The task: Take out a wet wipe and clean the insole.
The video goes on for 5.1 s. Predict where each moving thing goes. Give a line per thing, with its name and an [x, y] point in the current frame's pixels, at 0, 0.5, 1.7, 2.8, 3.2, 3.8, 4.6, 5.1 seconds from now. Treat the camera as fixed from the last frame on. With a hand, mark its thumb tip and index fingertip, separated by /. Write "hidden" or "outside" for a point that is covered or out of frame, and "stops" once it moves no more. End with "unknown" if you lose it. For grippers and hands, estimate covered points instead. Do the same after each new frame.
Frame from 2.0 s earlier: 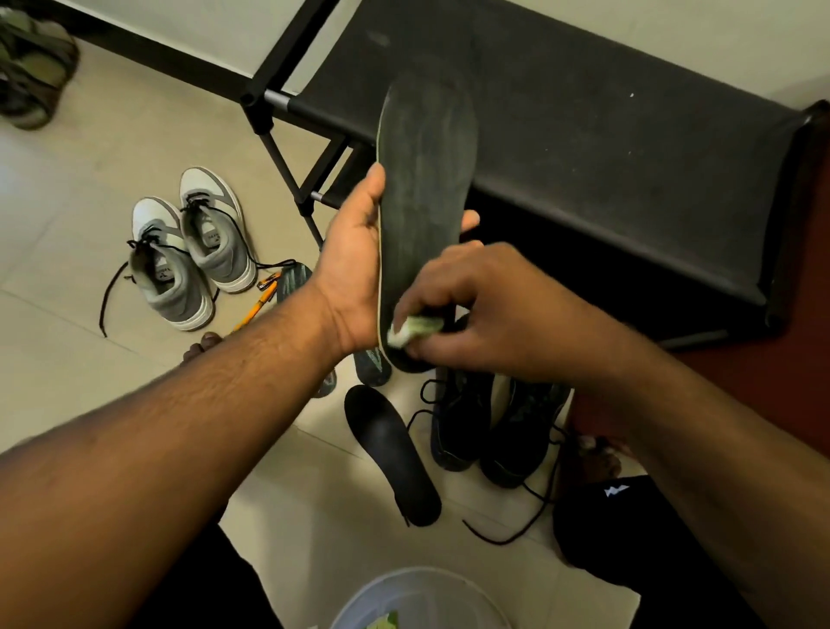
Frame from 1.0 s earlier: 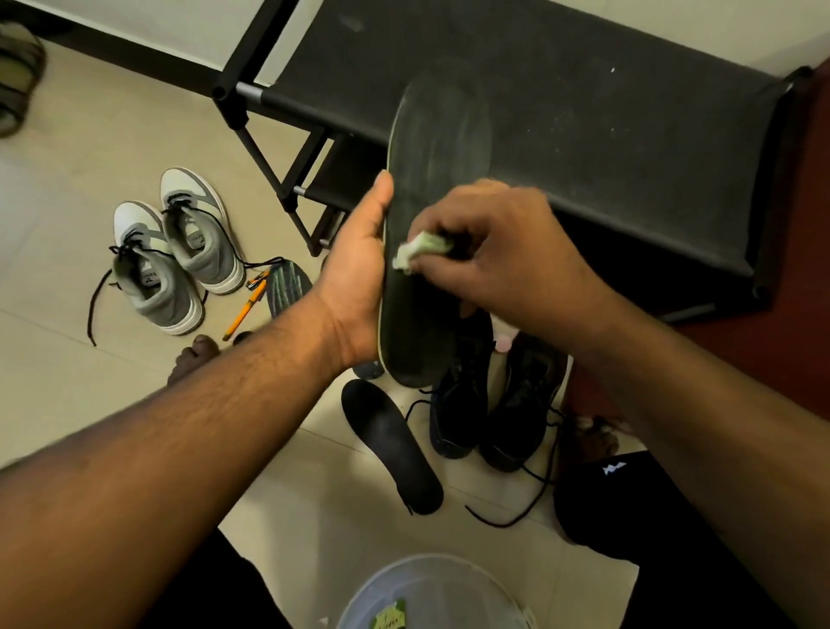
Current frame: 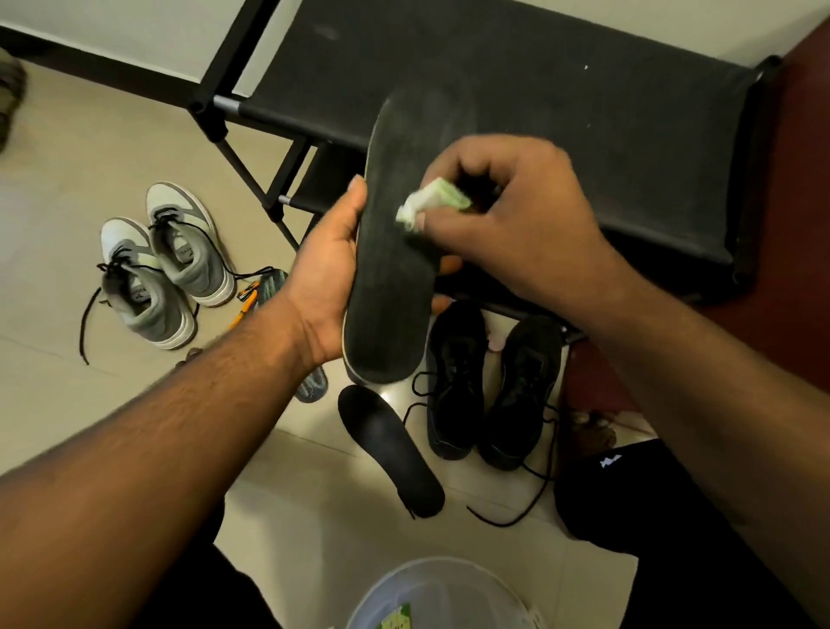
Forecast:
plain black insole: [399, 233] [377, 201] [406, 229] [388, 303] [397, 315] [395, 320] [390, 308] [398, 326]
folded wet wipe: [431, 201] [412, 272] [463, 222] [423, 272] [545, 115] [483, 172] [488, 166] [503, 144]
left hand: [366, 181]/[448, 215] [336, 162]/[422, 188] [364, 171]/[455, 224] [364, 179]/[454, 223] [390, 199]/[468, 253] [392, 196]/[472, 253] [381, 186]/[461, 237] [388, 198]/[474, 260]
right hand: [418, 211]/[421, 204] [406, 278]/[403, 273] [452, 233]/[453, 224] [417, 281]/[420, 276] [533, 111]/[539, 111] [477, 175]/[474, 165] [476, 170]/[481, 165] [486, 143]/[500, 143]

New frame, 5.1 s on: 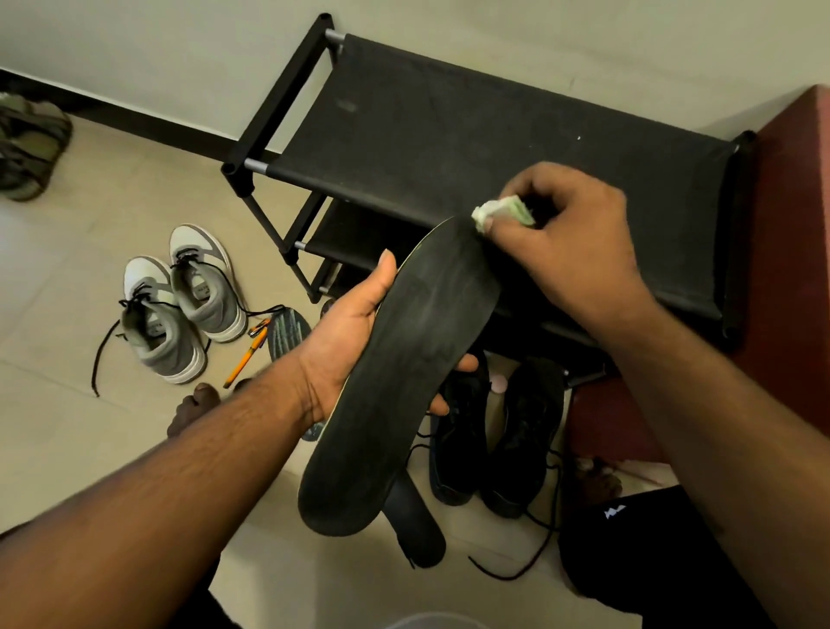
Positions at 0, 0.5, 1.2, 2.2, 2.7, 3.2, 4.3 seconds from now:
plain black insole: [402, 372] [406, 373] [403, 365] [400, 362] [395, 352] [381, 327] [378, 319]
folded wet wipe: [501, 211] [507, 208] [514, 218] [494, 222] [477, 224] [380, 351] [442, 268]
left hand: [396, 256]/[475, 311] [388, 254]/[472, 305] [387, 257]/[468, 301] [396, 252]/[466, 292] [388, 247]/[457, 297] [360, 235]/[433, 279] [336, 228]/[417, 260]
right hand: [485, 210]/[498, 210] [493, 201]/[509, 206] [502, 213]/[514, 215] [481, 228]/[486, 224] [463, 232]/[468, 223] [376, 363]/[370, 349] [436, 281]/[434, 271]

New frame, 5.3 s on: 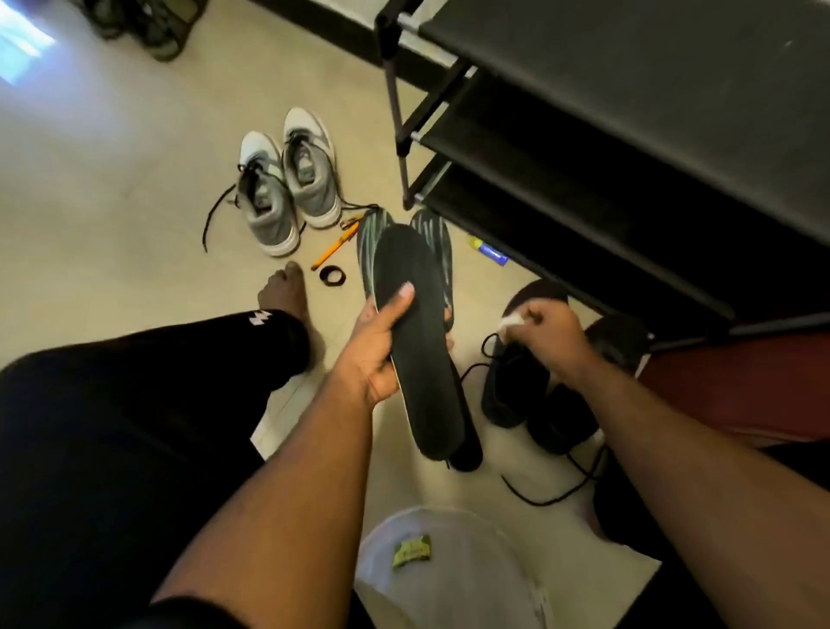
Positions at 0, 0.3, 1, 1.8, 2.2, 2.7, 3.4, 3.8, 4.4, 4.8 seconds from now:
plain black insole: [419, 341] [397, 366] [394, 368] [453, 289] stops
folded wet wipe: [512, 324] [458, 362] [454, 321] [510, 271] [521, 312] [552, 234] [632, 135] [701, 28] [610, 126] [601, 126]
green-streaked dark insole: [437, 257] [437, 257] [437, 257] [440, 266] [455, 241] [497, 83] [504, 138] [550, 246] [523, 269] [510, 270]
left hand: [415, 290]/[424, 292] [391, 353]/[395, 351] [360, 351]/[331, 364] [477, 281]/[403, 252] [507, 268]/[401, 207] [395, 24]/[442, 80] outside [557, 83]/[640, 139] [573, 100]/[625, 191] [575, 107]/[602, 202]
right hand: [502, 339]/[514, 334] [453, 371]/[461, 366] [447, 331]/[452, 321] [503, 281]/[506, 270] [517, 325]/[515, 303] [544, 245]/[555, 226] [617, 149]/[634, 128] [698, 37]/[698, 12] [617, 128]/[603, 119] [611, 123]/[595, 114]

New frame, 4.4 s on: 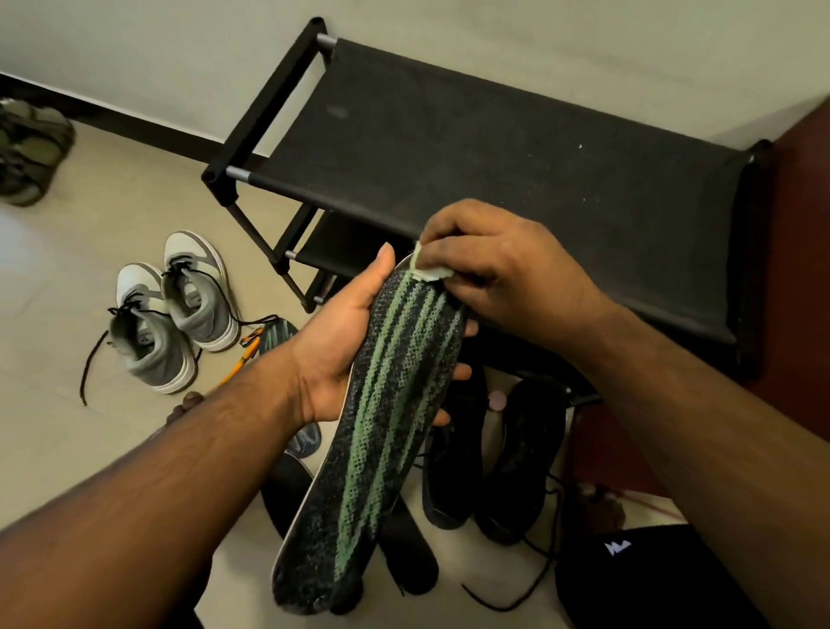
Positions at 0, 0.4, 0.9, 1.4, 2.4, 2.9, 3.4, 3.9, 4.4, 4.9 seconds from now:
folded wet wipe: [429, 267] [422, 267] [448, 247] [455, 253] [428, 245] [441, 249] [402, 307] [387, 323] [449, 239] [404, 274]
green-streaked dark insole: [376, 428] [363, 433] [362, 412] [367, 406] [368, 408] [362, 405] [367, 410] [358, 410] [367, 407] [369, 411]
left hand: [389, 247]/[467, 313] [393, 253]/[451, 325] [375, 238]/[445, 306] [368, 232]/[441, 289] [374, 242]/[437, 307] [369, 259]/[431, 302] [393, 261]/[451, 314] [383, 257]/[439, 304] [391, 259]/[437, 318] [380, 251]/[448, 295]
right hand: [435, 267]/[420, 261] [430, 263]/[413, 257] [458, 251]/[439, 242] [459, 260]/[441, 253] [430, 252]/[420, 244] [430, 259]/[425, 250] [399, 316]/[392, 304] [381, 333]/[372, 320] [449, 265]/[439, 233] [407, 289]/[403, 270]

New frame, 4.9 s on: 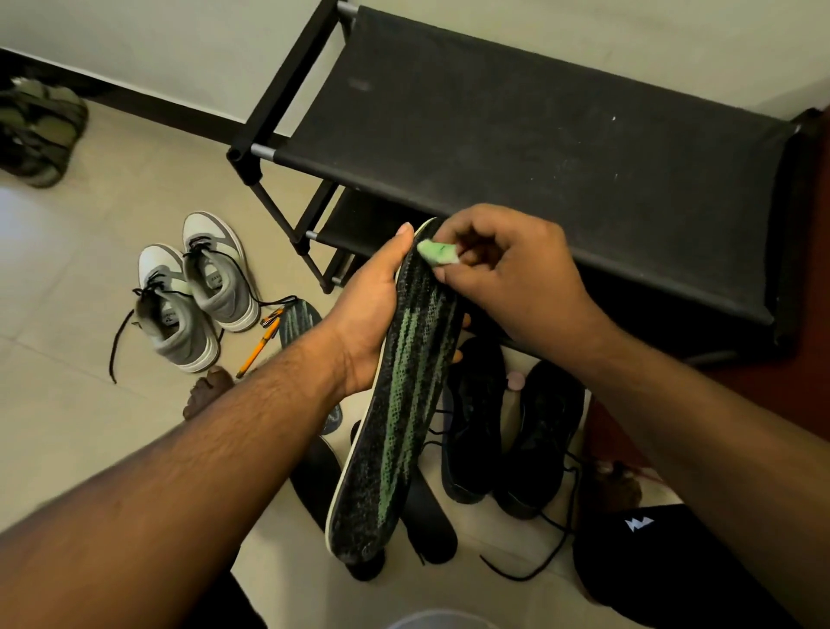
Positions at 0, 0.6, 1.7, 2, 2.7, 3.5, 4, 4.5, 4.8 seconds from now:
folded wet wipe: [437, 253] [433, 271] [467, 233] [417, 282] [458, 245] [459, 242] [453, 265] [476, 234] [469, 251]
green-streaked dark insole: [402, 389] [409, 394] [402, 392] [392, 392] [396, 396] [396, 388] [393, 381] [397, 384] [384, 374]
left hand: [412, 229]/[479, 274] [403, 227]/[474, 276] [418, 233]/[479, 283] [429, 239]/[481, 290] [427, 236]/[484, 287] [418, 224]/[485, 279] [407, 215]/[476, 271] [415, 216]/[481, 277] [403, 211]/[470, 268]
right hand: [440, 268]/[436, 248] [441, 283]/[429, 272] [457, 241]/[449, 227] [412, 295]/[402, 277] [453, 248]/[450, 241] [451, 252]/[446, 240] [445, 276]/[440, 266] [470, 241]/[464, 231] [464, 260]/[461, 248]

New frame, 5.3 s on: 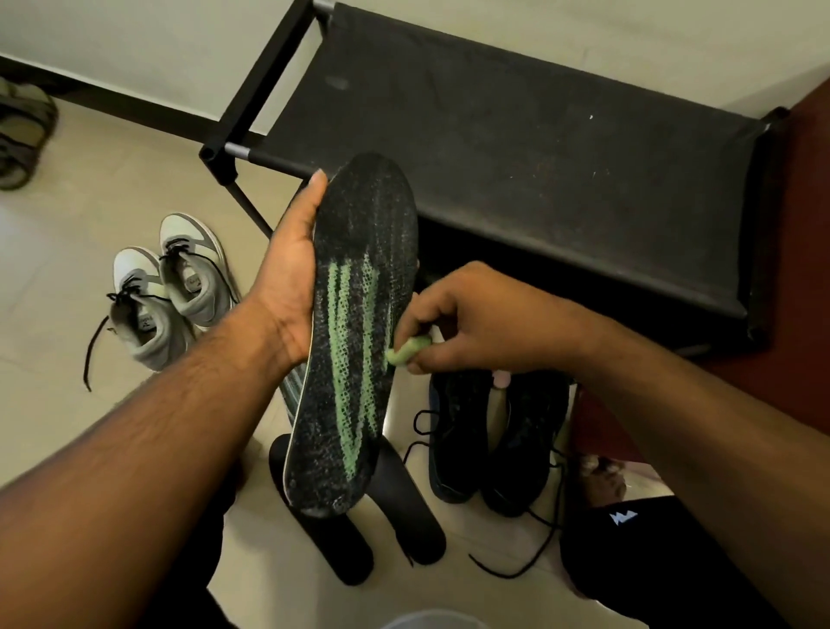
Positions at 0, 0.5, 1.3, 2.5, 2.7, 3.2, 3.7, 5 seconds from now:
folded wet wipe: [407, 350] [412, 309] [454, 234] [420, 289] [465, 224] [435, 261] [418, 287] [445, 228]
green-streaked dark insole: [354, 335] [366, 320] [394, 364] [388, 369] [400, 380] [385, 361] stops
left hand: [334, 178]/[414, 226] [317, 174]/[413, 224] [369, 203]/[458, 260] [374, 211]/[452, 265] [394, 220]/[467, 278] [377, 206]/[456, 263] [390, 214]/[459, 277] [390, 215]/[452, 276]
right hand: [410, 364]/[396, 354] [408, 325]/[398, 313] [454, 233]/[448, 228] [414, 294]/[409, 289] [461, 226]/[455, 221] [428, 262]/[423, 257] [412, 288]/[401, 278] [440, 229]/[439, 219]

